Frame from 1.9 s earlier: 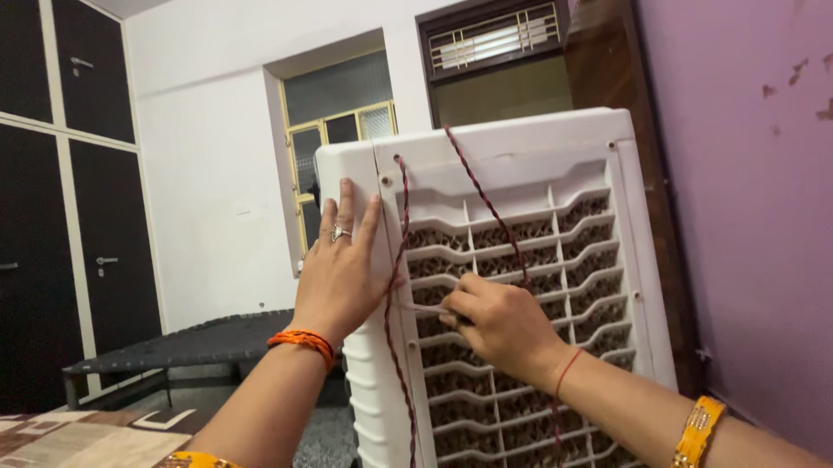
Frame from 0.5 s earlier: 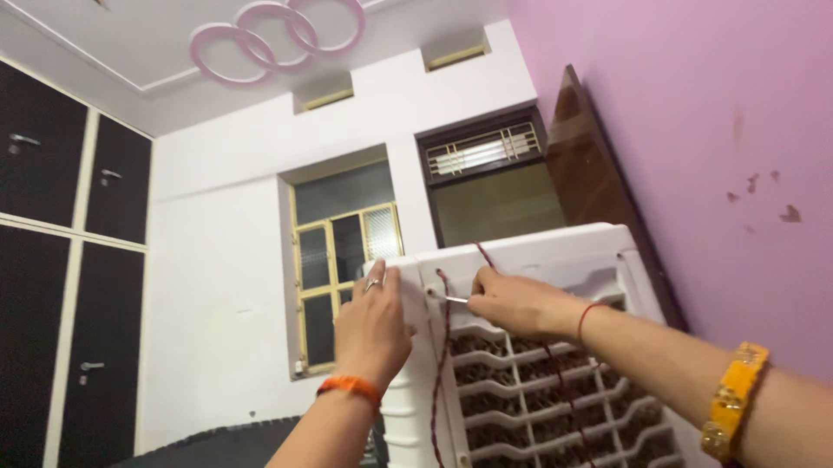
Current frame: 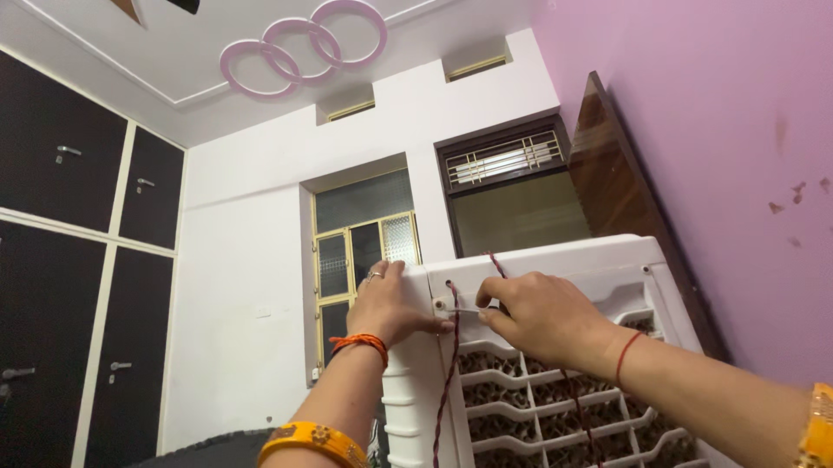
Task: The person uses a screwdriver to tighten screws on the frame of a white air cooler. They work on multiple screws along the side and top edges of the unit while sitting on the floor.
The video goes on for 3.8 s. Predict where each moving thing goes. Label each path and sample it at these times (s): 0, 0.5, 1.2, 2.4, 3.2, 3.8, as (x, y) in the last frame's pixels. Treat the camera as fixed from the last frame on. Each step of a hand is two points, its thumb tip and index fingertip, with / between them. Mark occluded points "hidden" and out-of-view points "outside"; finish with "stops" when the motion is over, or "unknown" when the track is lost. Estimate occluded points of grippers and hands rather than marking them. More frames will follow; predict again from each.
screwdriver with dark handle: (476, 311) (452, 337) (441, 349) (465, 349) (429, 343) (683, 411)
left hand: (449, 335)/(395, 265) (418, 327)/(393, 259) (432, 266)/(411, 276) (441, 250)/(416, 248) (419, 268)/(404, 261) (570, 347)/(569, 336)
right hand: (486, 315)/(486, 303) (475, 358)/(471, 344) (432, 403)/(438, 370) (474, 358)/(485, 354) (456, 369)/(457, 368) (689, 405)/(695, 402)

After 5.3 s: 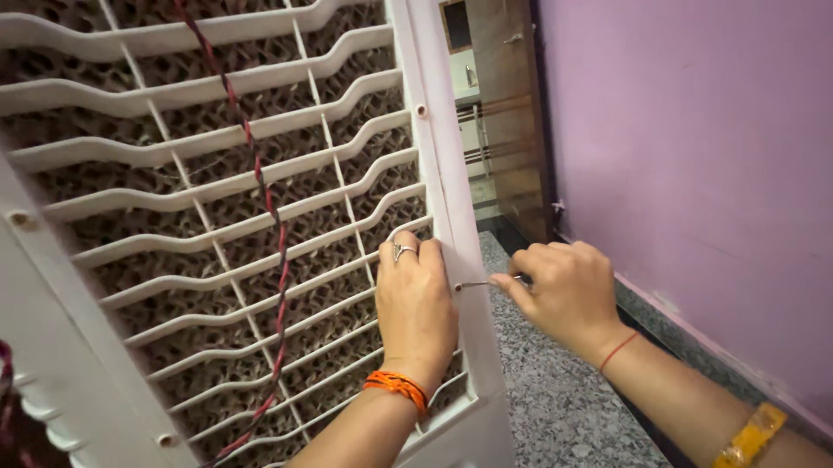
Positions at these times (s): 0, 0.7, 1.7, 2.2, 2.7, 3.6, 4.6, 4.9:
screwdriver with dark handle: (495, 282) (488, 294) (518, 322) (523, 322) (513, 321) (516, 318) (504, 313) (503, 312)
left hand: (432, 277)/(432, 256) (427, 278)/(424, 263) (407, 274)/(409, 270) (402, 299)/(406, 245) (475, 308)/(490, 312) (465, 314)/(464, 306) (458, 327)/(458, 316) (457, 326)/(457, 315)
right hand: (490, 280)/(520, 281) (490, 294)/(506, 308) (527, 328)/(531, 331) (530, 337)/(521, 312) (511, 330)/(507, 310) (528, 307)/(508, 331) (513, 323)/(523, 334) (509, 323)/(525, 334)

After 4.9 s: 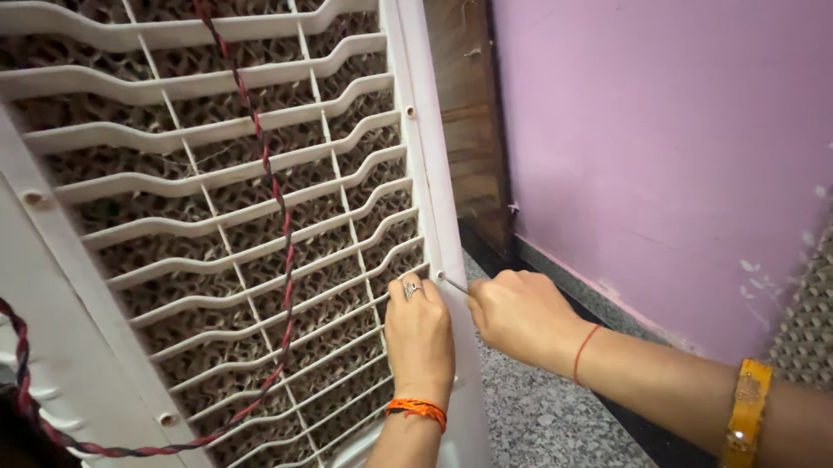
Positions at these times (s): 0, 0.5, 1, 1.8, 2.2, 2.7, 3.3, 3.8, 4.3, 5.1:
screwdriver with dark handle: (466, 291) (466, 290) (471, 298) (488, 270) (481, 265) (483, 267) (485, 266) (472, 268) (473, 272) (479, 282)
left hand: (430, 306)/(429, 296) (427, 306)/(428, 298) (424, 308)/(425, 297) (428, 313)/(428, 292) (425, 277)/(411, 207) (438, 259)/(393, 153) (441, 256)/(385, 168) (433, 247)/(387, 168) (419, 250)/(383, 183) (427, 274)/(384, 165)
right hand: (471, 299)/(483, 308) (497, 313)/(488, 285) (479, 287)/(458, 299) (497, 272)/(498, 268) (490, 266)/(494, 261) (490, 270)/(497, 266) (492, 268)/(499, 264) (490, 282)/(496, 284) (474, 269)/(493, 273) (480, 285)/(484, 284)

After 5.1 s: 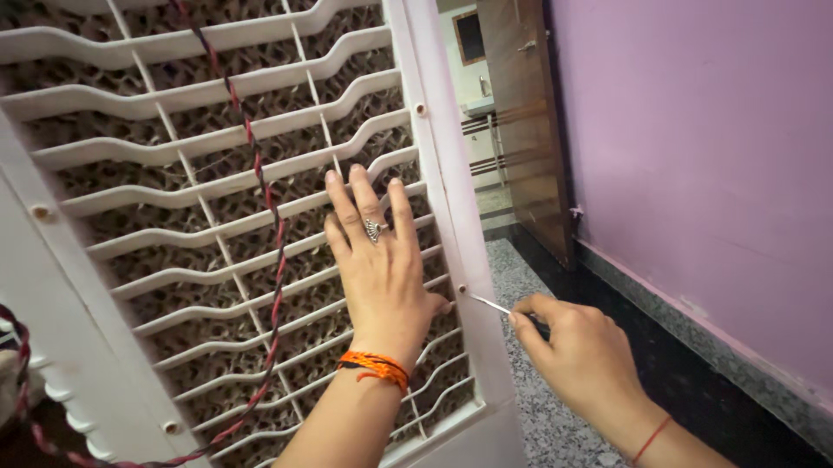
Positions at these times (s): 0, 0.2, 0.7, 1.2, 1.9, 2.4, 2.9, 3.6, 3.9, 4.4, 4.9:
screwdriver with dark handle: (509, 312) (504, 313) (500, 312) (502, 320) (360, 192) (214, 36) (167, 17) (197, 80) (167, 86) (184, 88) (191, 96)
left hand: (445, 301)/(390, 175) (444, 299)/(389, 175) (441, 302)/(386, 179) (438, 306)/(388, 181) (287, 201)/(270, 81) (130, 146)/(129, 57) outside outside outside outside outside
right hand: (508, 316)/(516, 313) (507, 318)/(513, 313) (505, 316)/(510, 310) (503, 324)/(511, 328) (338, 206)/(382, 226) (199, 47)/(240, 84) (226, 54)/(186, 25) (237, 119)/(228, 107) (211, 96)/(192, 84) (240, 103)/(224, 89) (216, 114)/(237, 120)

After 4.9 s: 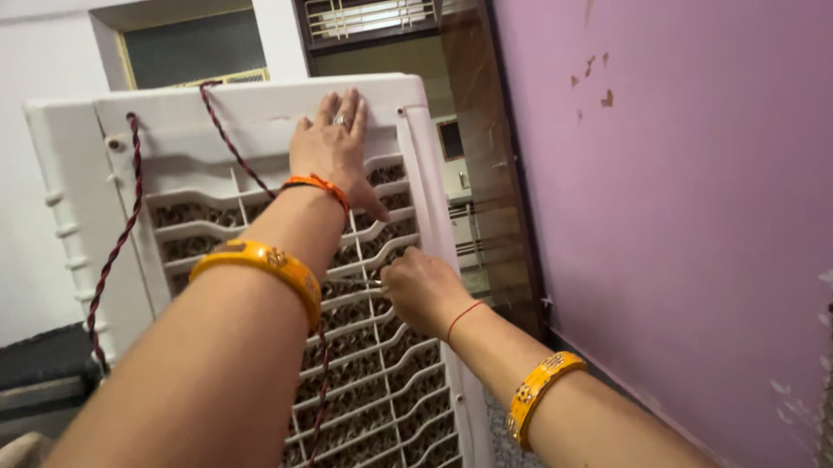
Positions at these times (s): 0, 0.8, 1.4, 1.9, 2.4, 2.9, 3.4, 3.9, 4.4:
screwdriver with dark handle: (374, 282) (461, 321) outside outside outside (577, 396) (587, 395) (583, 394) (591, 399)
left hand: (381, 226)/(361, 95) (433, 284)/(424, 235) outside outside outside (518, 437)/(517, 418) (520, 391)/(522, 385) (522, 386)/(525, 380) (523, 394)/(525, 390)
right hand: (389, 293)/(396, 294) (473, 315)/(474, 311) outside outside outside (588, 401)/(581, 397) (602, 410)/(597, 398) (602, 407)/(602, 403) (604, 410)/(610, 409)

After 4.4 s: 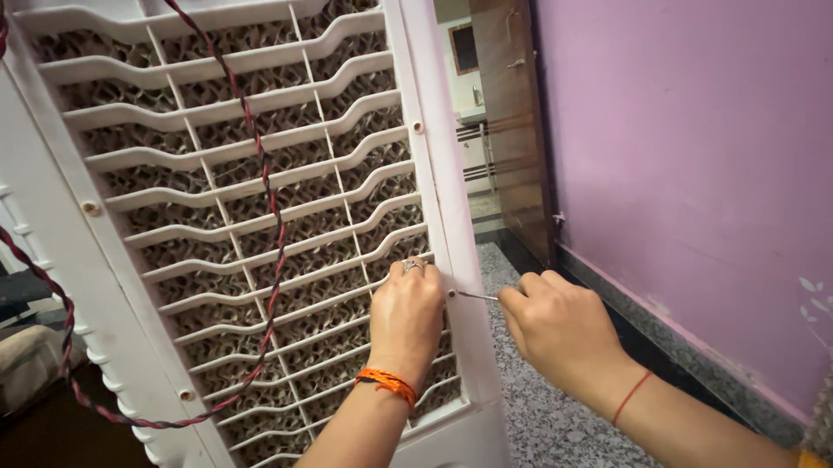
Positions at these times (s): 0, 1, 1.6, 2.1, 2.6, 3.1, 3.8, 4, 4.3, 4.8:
screwdriver with dark handle: (495, 298) (467, 295) (483, 289) (459, 294) (483, 285) (477, 290) (463, 290) (463, 291) (452, 304) (450, 277)
left hand: (425, 291)/(428, 286) (421, 291)/(426, 285) (419, 291)/(424, 286) (419, 290)/(422, 289) (417, 293)/(421, 290) (414, 293)/(417, 291) (413, 296)/(414, 293) (412, 296)/(414, 292) (412, 293)/(412, 289) (413, 296)/(414, 296)
right hand: (507, 311)/(514, 310) (487, 319)/(493, 318) (487, 291)/(497, 291) (476, 315)/(483, 320) (485, 286)/(488, 278) (494, 301)/(476, 278) (486, 312)/(469, 288) (491, 316)/(471, 287) (482, 345)/(465, 304) (463, 271)/(471, 265)

